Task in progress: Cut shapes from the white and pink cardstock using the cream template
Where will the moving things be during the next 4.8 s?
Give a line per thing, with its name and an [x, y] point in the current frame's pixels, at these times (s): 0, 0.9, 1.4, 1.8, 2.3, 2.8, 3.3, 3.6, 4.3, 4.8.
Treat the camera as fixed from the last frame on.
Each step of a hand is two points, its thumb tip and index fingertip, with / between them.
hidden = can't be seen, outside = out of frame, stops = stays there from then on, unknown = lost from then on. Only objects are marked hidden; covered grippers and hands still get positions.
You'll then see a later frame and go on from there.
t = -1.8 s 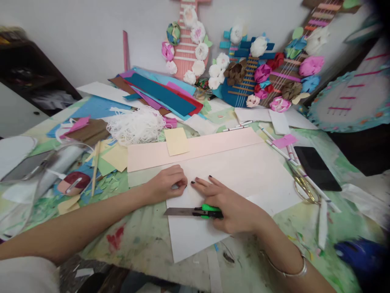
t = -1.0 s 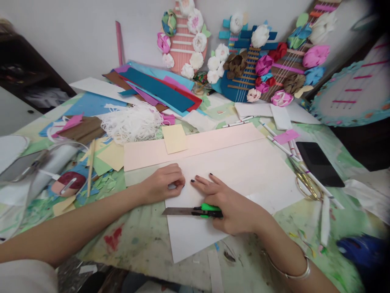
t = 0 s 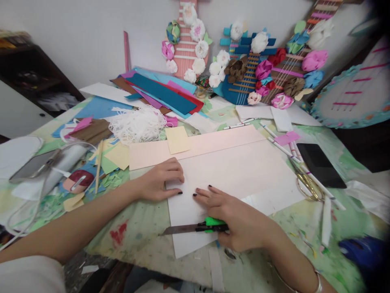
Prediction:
green utility knife: [205, 226] [266, 184] [268, 189] stops
gold scissors: [307, 182] [307, 182] [301, 172] [284, 186] [237, 226] [193, 217] [194, 211] stops
left hand: [182, 187]/[183, 185] [175, 184]/[169, 188] [189, 216]/[198, 216] [189, 223]/[204, 215] [198, 232]/[208, 214] [200, 273]/[209, 227] stops
right hand: [221, 237]/[203, 226] [259, 176]/[262, 178] [308, 186]/[307, 184] unknown

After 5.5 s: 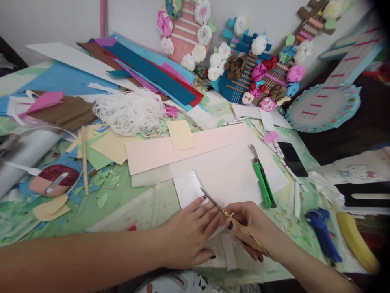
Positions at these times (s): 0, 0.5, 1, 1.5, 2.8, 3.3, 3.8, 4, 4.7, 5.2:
green utility knife: [262, 178] [262, 178] [262, 178] [262, 178] [262, 178] [262, 178] [264, 181] [271, 189] [279, 176] [276, 176]
gold scissors: [232, 221] [238, 230] [233, 223] [233, 221] [290, 234] [290, 183] [293, 189] stops
cream template card: [181, 135] [181, 135] [181, 135] [181, 135] [181, 135] [181, 135] [181, 135] [181, 135] [181, 125] [217, 134]
left hand: [218, 256]/[220, 219] [218, 256]/[220, 220] [218, 256]/[220, 218] [218, 256]/[221, 217] [217, 249]/[223, 241] [176, 157]/[178, 145] [173, 156]/[177, 141] [172, 156]/[175, 139] [185, 127]/[184, 119] [222, 134]/[216, 135]
right hand: [217, 226]/[224, 232] [228, 222]/[225, 236] [218, 219]/[226, 231] [218, 219]/[224, 229] [275, 220]/[267, 218] [288, 187]/[291, 189] [258, 174]/[263, 177] [265, 181]/[269, 185] [270, 164]/[268, 166] [268, 164]/[266, 165]

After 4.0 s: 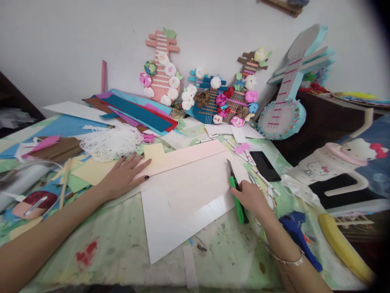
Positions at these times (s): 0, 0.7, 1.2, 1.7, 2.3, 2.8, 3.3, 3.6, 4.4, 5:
green utility knife: [237, 195] [233, 180] [233, 181] [231, 181] [229, 186] [226, 186] [228, 186] [220, 190] stops
cream template card: [155, 155] [157, 148] [175, 151] [181, 185] [185, 192] [185, 192] [184, 188] [185, 189] [185, 195] [185, 196]
left hand: [145, 175]/[149, 160] [160, 149]/[159, 143] [174, 150]/[174, 152] [192, 202]/[194, 198] [165, 165]/[161, 160] [154, 158]/[152, 159] [174, 177]/[183, 176] [169, 183]/[182, 182] [166, 190]/[180, 191] [166, 191]/[180, 191]
right hand: [233, 188]/[238, 192] [226, 171]/[228, 173] [227, 171]/[228, 173] [225, 172]/[226, 174] [223, 175]/[226, 176] [222, 177]/[224, 177] [223, 176]/[222, 178] [215, 180]/[216, 182] stops

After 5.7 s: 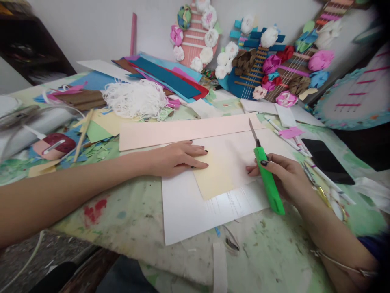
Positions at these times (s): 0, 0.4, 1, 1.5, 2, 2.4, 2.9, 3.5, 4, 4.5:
green utility knife: [268, 175] [268, 176] [267, 179] [268, 180] [267, 177] [267, 176] [267, 176] [292, 162] [284, 167] [278, 168]
left hand: [192, 162]/[206, 167] [197, 181]/[208, 171] [197, 185]/[207, 171] [198, 184]/[207, 172] [197, 185]/[215, 172] [196, 186]/[217, 172] [196, 186]/[216, 173] [197, 186]/[214, 173] unknown
right hand: [260, 162]/[257, 163] [259, 162]/[259, 166] [259, 160]/[258, 168] [259, 161]/[257, 167] [259, 162]/[260, 166] [259, 163]/[259, 165] [259, 163]/[259, 165] [305, 140]/[287, 152] [284, 166]/[283, 153] [277, 174]/[276, 153]

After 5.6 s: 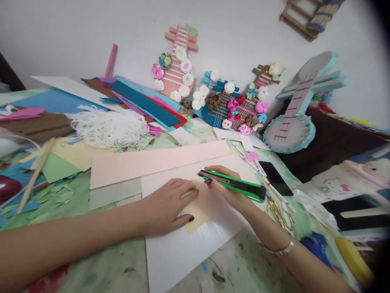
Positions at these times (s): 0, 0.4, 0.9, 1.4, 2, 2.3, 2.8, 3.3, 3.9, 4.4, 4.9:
green utility knife: [233, 184] [228, 189] [229, 187] [226, 183] [227, 188] [226, 188] [225, 190] [224, 191] stops
left hand: [191, 215]/[200, 198] [191, 216]/[198, 195] [191, 215]/[197, 194] [191, 215]/[200, 194] [190, 215]/[199, 195] [190, 216]/[199, 196] [191, 216]/[199, 195] [191, 215]/[200, 196] [191, 216]/[200, 196] [190, 216]/[200, 196] [192, 216]/[196, 188]
right hand: [210, 180]/[207, 171] [207, 182]/[203, 173] [206, 179]/[204, 170] [206, 180]/[202, 172] [206, 182]/[203, 173] [204, 183]/[202, 173] [204, 184]/[201, 174] stops

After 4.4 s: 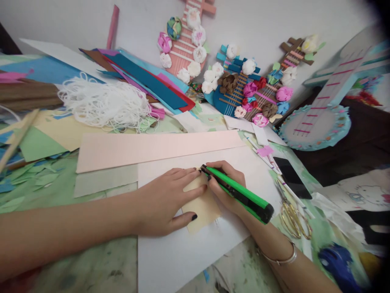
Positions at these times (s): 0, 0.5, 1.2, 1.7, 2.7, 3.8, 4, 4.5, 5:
green utility knife: [238, 191] [238, 192] [239, 192] [240, 194] [246, 197] [250, 201] [251, 202] [255, 205] [256, 205]
left hand: [193, 214]/[206, 191] [194, 213]/[201, 181] [194, 213]/[202, 181] [195, 213]/[202, 180] [194, 214]/[202, 181] [194, 214]/[203, 182] [194, 215]/[204, 182] [194, 214]/[204, 185] [194, 215]/[204, 187]
right hand: [212, 179]/[208, 168] [212, 180]/[208, 169] [212, 181]/[209, 170] [213, 182]/[209, 171] [215, 184]/[211, 175] [218, 187]/[213, 180] [220, 187]/[214, 181] [221, 188]/[214, 182] [222, 191]/[215, 185]

